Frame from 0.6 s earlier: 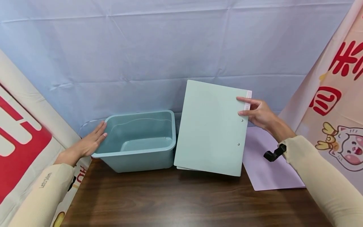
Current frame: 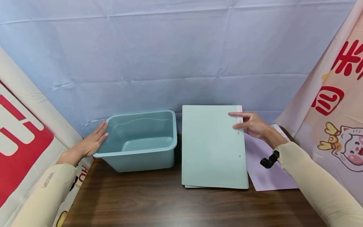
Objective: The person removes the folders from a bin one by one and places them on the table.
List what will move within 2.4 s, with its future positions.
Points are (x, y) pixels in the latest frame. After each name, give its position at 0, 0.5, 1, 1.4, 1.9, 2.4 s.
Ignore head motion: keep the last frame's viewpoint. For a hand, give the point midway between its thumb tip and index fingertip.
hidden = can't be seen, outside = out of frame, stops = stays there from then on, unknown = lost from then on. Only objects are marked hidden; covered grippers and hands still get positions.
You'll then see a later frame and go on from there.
light green folder: (214, 146) (212, 152) (212, 153) (211, 155) (211, 159) (212, 161)
right hand: (235, 120) (228, 125) (224, 128) (223, 130) (223, 134) (224, 136)

